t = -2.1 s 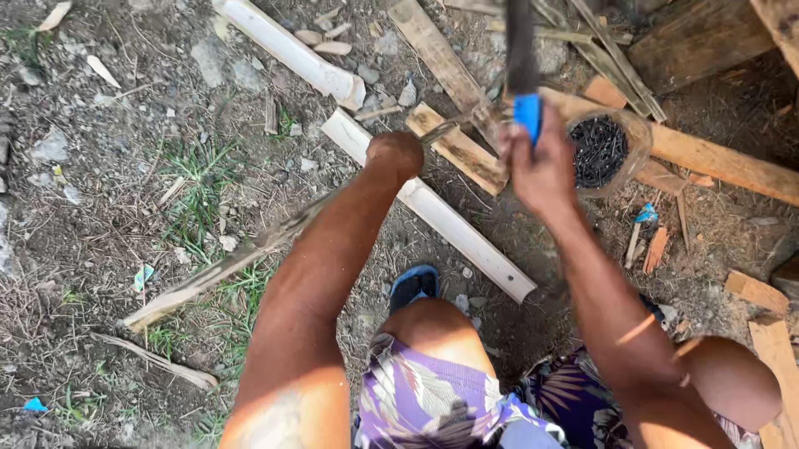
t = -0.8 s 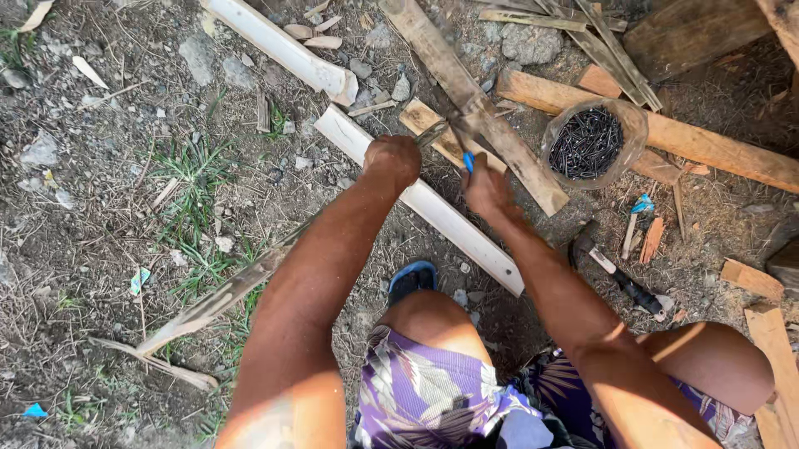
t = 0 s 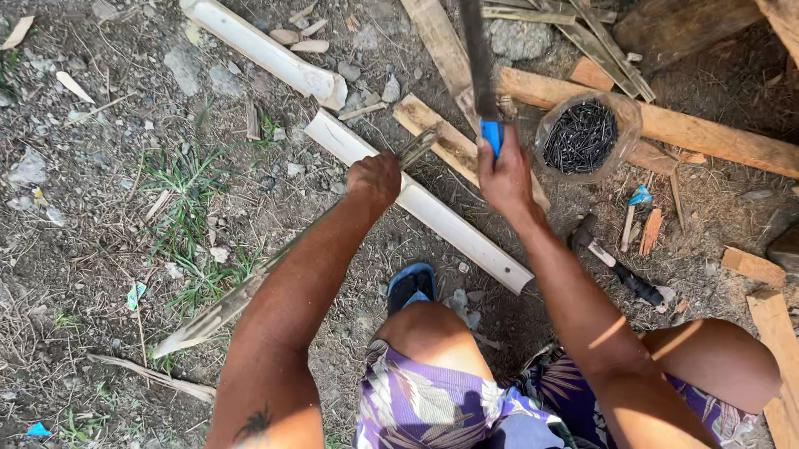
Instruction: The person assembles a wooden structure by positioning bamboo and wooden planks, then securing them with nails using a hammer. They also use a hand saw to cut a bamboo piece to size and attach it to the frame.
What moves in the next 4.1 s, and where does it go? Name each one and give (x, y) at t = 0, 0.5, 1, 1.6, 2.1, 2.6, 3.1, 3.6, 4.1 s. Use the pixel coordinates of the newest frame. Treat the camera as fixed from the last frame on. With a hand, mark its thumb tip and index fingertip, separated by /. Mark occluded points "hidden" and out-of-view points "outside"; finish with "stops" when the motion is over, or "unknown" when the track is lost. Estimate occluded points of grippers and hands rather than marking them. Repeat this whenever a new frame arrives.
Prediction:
green split bamboo slat: (277, 259) (257, 208) (264, 166) (703, 23) outside outside outside outside outside
machete with blue handle: (482, 87) (455, 131) (456, 164) (461, 141) stops
left hand: (390, 181)/(381, 161) (376, 169)/(371, 162) (370, 150)/(398, 118) (685, 154)/(723, 121) outside outside outside outside outside
right hand: (485, 148)/(492, 140) (466, 184)/(475, 173) (463, 203)/(478, 196) outside outside outside outside outside outside

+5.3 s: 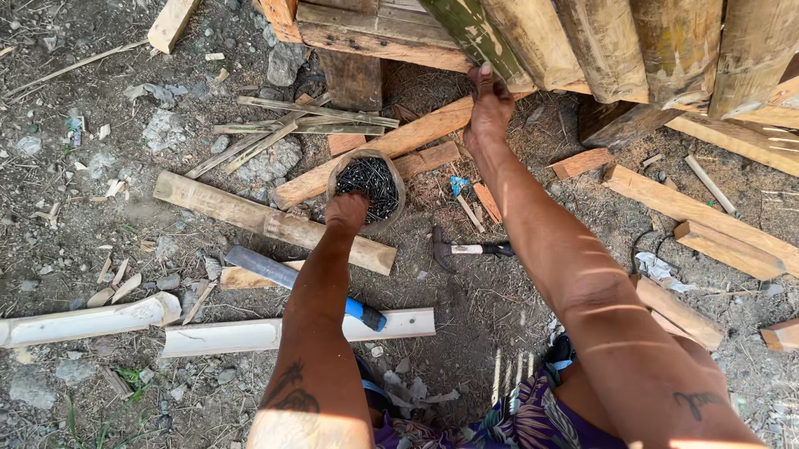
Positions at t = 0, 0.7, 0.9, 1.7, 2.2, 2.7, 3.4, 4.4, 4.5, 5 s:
green split bamboo slat: (476, 35) (468, 29) (475, 34) (457, 18) (444, 10) (452, 27) (455, 12) (454, 20) (460, 18) (464, 19)
claw hammer with black grip: (477, 249) (477, 249) (477, 249) (477, 249) (477, 249) (495, 200) (511, 140) (495, 203) (501, 208) (475, 218)
left hand: (363, 204)/(359, 204) (356, 218)/(356, 206) (360, 193)/(361, 183) (439, 78)/(463, 55) (446, 78)/(453, 74) (454, 80)/(463, 70) (457, 79)/(466, 74) (449, 63)/(481, 49) (449, 58)/(482, 46) (451, 51)/(480, 43)
right hand: (484, 67)/(477, 71) (486, 60)/(482, 68) (488, 60)/(485, 68) (482, 60)/(474, 68) (460, 167)/(462, 163) (493, 211)/(497, 199) (522, 153)/(543, 144) (510, 200)/(531, 190) (510, 197)/(529, 191) (499, 185)/(518, 185)

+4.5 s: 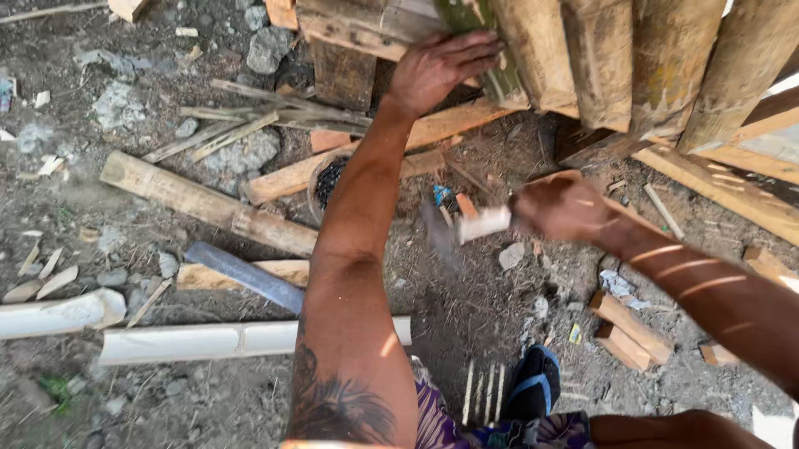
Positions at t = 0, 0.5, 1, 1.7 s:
green split bamboo slat: (477, 27) (482, 29) (492, 47) (488, 45)
claw hammer with black grip: (499, 221) (474, 229) (511, 156) (478, 216)
left hand: (461, 66)/(496, 59) (465, 60)/(495, 55) (464, 60)/(494, 52) (453, 21)/outside
right hand: (513, 211)/(530, 207) (504, 199)/(520, 200) (519, 189)/(537, 184) (509, 198)/(531, 194)

